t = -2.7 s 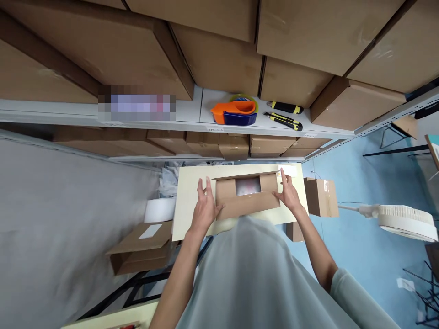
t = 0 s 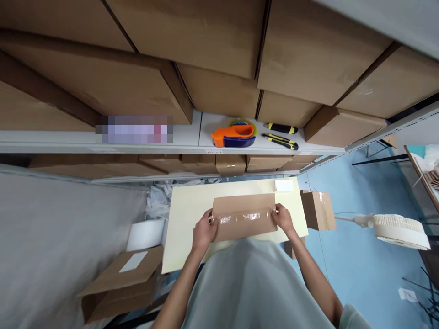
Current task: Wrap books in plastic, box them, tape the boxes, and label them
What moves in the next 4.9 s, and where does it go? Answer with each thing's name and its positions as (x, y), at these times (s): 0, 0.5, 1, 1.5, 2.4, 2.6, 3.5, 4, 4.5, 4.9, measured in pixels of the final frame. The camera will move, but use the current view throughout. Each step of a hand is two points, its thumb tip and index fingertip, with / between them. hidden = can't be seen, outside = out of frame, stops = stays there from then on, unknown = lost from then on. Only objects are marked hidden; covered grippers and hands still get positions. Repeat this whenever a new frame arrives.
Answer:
brown cardboard box: (244, 217) (240, 223) (226, 221) stops
orange and blue tape dispenser: (235, 134) (235, 134) (232, 137) (246, 166) (250, 222) (247, 224) (246, 258) (241, 262) (248, 268) (246, 231)
left hand: (216, 218)/(214, 212) (217, 202)/(214, 189) (231, 158)/(230, 142) (218, 203)/(211, 188) (215, 235)/(223, 231) (214, 238)/(220, 237) (201, 262)/(206, 267) (190, 271)/(197, 276) (179, 270)/(186, 273) (184, 242)/(189, 244)
right hand: (273, 211)/(272, 209) (265, 197)/(265, 184) (231, 148)/(236, 135) (237, 181)/(246, 174) (244, 238)/(249, 228) (241, 245)/(249, 233) (239, 283)/(251, 263) (229, 287)/(246, 266) (232, 295)/(255, 273) (230, 252)/(251, 238)

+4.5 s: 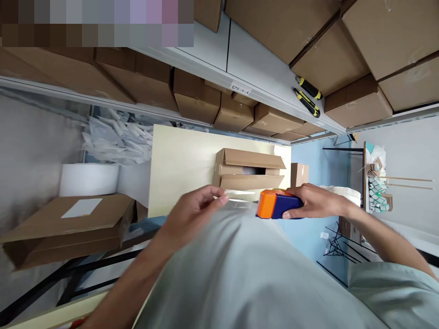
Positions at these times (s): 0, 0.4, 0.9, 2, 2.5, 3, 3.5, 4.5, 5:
brown cardboard box: (250, 170) (250, 170) (250, 170) (250, 170) (249, 171) (255, 173) (255, 170) (241, 170) (236, 170)
orange and blue tape dispenser: (279, 205) (270, 179) (261, 171) (252, 171) (251, 170) (259, 173) (298, 172) (291, 172) (287, 171)
left hand: (231, 197)/(226, 203) (220, 177)/(215, 182) (222, 170)/(217, 173) (218, 170)/(210, 164) (241, 188)/(221, 162) (246, 185)/(226, 162) (248, 186)/(224, 160) (243, 189)/(222, 159) (247, 184)/(218, 159)
right hand: (280, 218)/(287, 208) (271, 190)/(279, 183) (261, 180)/(271, 178) (246, 178)/(261, 177) (247, 180)/(261, 179) (259, 183)/(269, 181) (305, 176)/(305, 178) (303, 176)/(297, 175) (292, 175)/(296, 176)

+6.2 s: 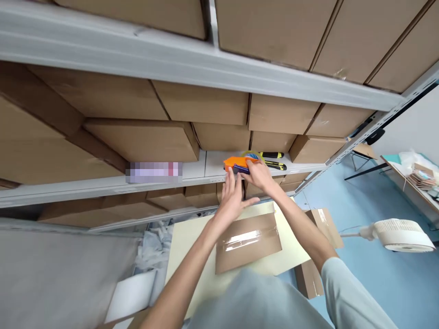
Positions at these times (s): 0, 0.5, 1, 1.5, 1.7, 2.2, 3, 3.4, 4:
brown cardboard box: (248, 242) (248, 242) (252, 236) (250, 237) (250, 236) (251, 235) (252, 234) (251, 236) (257, 234)
orange and blue tape dispenser: (241, 164) (231, 161) stops
left hand: (257, 198)/(240, 172) (235, 216)/(219, 199) (254, 231)/(241, 220) (226, 234)/(218, 233) (224, 234)/(222, 234) (261, 256)/(256, 238) (228, 236)/(214, 230) (218, 247)/(221, 254) (224, 250)/(226, 247)
right hand: (242, 175)/(247, 165) (234, 172)/(242, 161) (258, 230)/(271, 215) (273, 223)/(278, 214) (273, 222)/(275, 213) (258, 255)/(253, 239) (274, 223)/(275, 220) (280, 229)/(281, 232) (287, 224)/(287, 227)

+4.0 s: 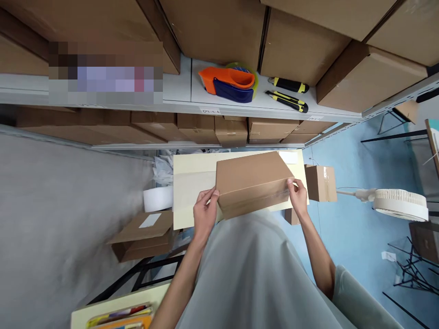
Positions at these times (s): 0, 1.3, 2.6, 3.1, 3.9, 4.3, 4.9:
brown cardboard box: (253, 184) (269, 185) (242, 186) stops
white adhesive label: (289, 157) (289, 157) (289, 157) (289, 157) (289, 157) (288, 156) (299, 155)
left hand: (216, 191)/(219, 188) (235, 191)/(233, 188) unknown
right hand: (289, 179)/(288, 182) (302, 181)/(305, 173) (271, 202)/(271, 192) (287, 181)/(286, 176) (279, 162)/(275, 162) (281, 160)/(278, 161) (307, 154)/(304, 158)

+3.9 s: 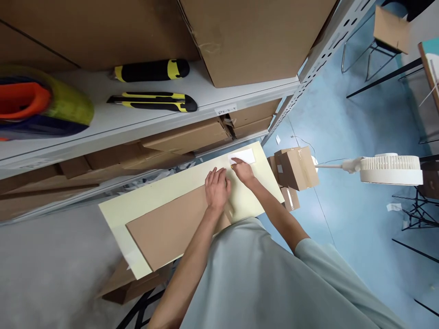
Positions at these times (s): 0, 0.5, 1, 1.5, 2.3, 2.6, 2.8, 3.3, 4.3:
white adhesive label: (243, 158) (242, 158) (255, 152) (259, 155) (229, 193) (175, 230) (150, 255) (131, 306) (176, 264)
left hand: (226, 179)/(228, 168) (228, 180)/(229, 169) (246, 169)/(250, 154) (249, 170)/(250, 155) (216, 208)/(223, 204) (157, 257)/(172, 248) (133, 288)/(152, 275) outside/(118, 297) (143, 309)/(150, 300)
right hand: (234, 168)/(230, 169) (234, 167)/(231, 168) (264, 149)/(264, 154) unknown

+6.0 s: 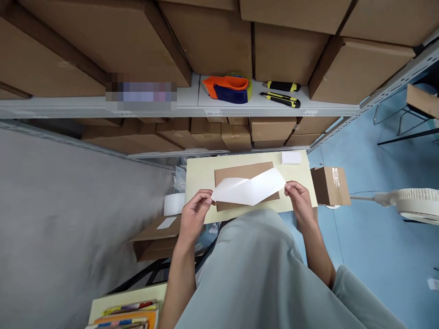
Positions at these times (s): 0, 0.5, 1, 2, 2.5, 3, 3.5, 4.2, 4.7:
white adhesive label: (264, 186) (256, 168) (212, 176) (229, 175) (240, 182) (243, 187) (246, 188) (246, 196) (245, 183)
white label backing paper: (229, 190) (134, 195) hidden hidden hidden hidden hidden hidden hidden
left hand: (212, 198)/(211, 203) (140, 205)/(139, 206) unknown
right hand: (286, 185)/(285, 190) (260, 174)/(263, 178) (222, 178)/(229, 183) (242, 200)/(234, 195) (253, 200)/(248, 198) (258, 194)/(259, 192) (254, 196)/(254, 199) (256, 194)/(256, 198) (252, 181)/(253, 185)

